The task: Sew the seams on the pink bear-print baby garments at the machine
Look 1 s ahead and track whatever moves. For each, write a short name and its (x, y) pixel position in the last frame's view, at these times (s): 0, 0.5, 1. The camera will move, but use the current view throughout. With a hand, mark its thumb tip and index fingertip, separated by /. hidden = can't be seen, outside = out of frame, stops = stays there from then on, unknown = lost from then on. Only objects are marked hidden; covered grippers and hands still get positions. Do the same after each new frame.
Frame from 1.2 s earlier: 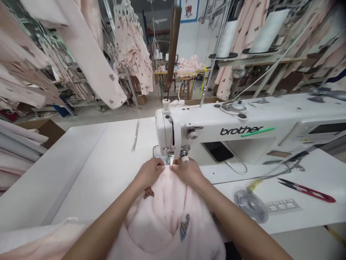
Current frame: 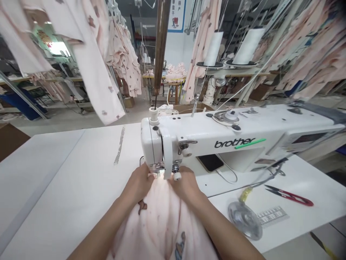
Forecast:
pink bear-print baby garment: (162, 225) (160, 247) (160, 251)
left hand: (153, 174)/(155, 173) (152, 173)/(155, 169) (152, 171)/(154, 166)

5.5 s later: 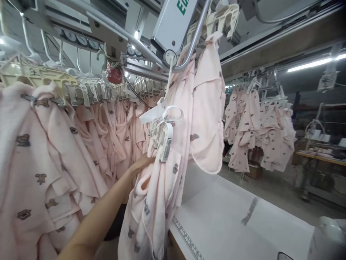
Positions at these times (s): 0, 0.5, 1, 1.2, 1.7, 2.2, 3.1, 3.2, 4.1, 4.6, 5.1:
pink bear-print baby garment: (138, 213) (182, 236) outside outside outside outside outside outside outside outside outside

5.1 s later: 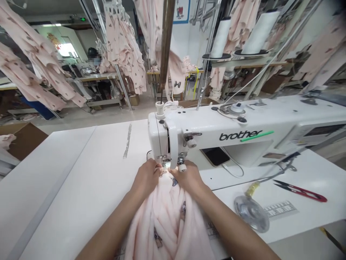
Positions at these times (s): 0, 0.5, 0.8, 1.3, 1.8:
left hand: (158, 169)/(160, 170) (158, 168)/(161, 170) (157, 166)/(160, 169) (158, 164)/(160, 161) (160, 164)/(161, 163)
right hand: (174, 169)/(176, 171) (173, 166)/(175, 171) (173, 164)/(174, 169) (172, 163)/(173, 169) (179, 162)/(177, 163)

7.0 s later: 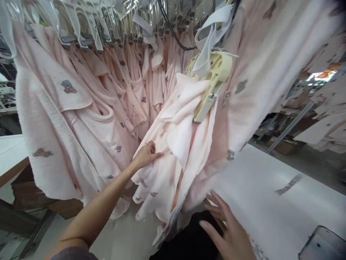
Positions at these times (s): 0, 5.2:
pink bear-print baby garment: (159, 162) outside

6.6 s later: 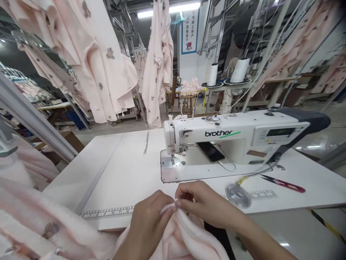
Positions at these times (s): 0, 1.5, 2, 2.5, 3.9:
pink bear-print baby garment: (178, 237) (176, 217) (173, 200) (175, 195) (175, 203)
left hand: (171, 206)/(175, 208) (170, 182)/(174, 181) (170, 163)/(171, 164) (170, 161)/(172, 161) (169, 157)/(170, 158)
right hand: (179, 202)/(180, 207) (178, 181)/(179, 187) (178, 163)/(179, 164) (180, 160)/(180, 163) (180, 158)/(181, 161)

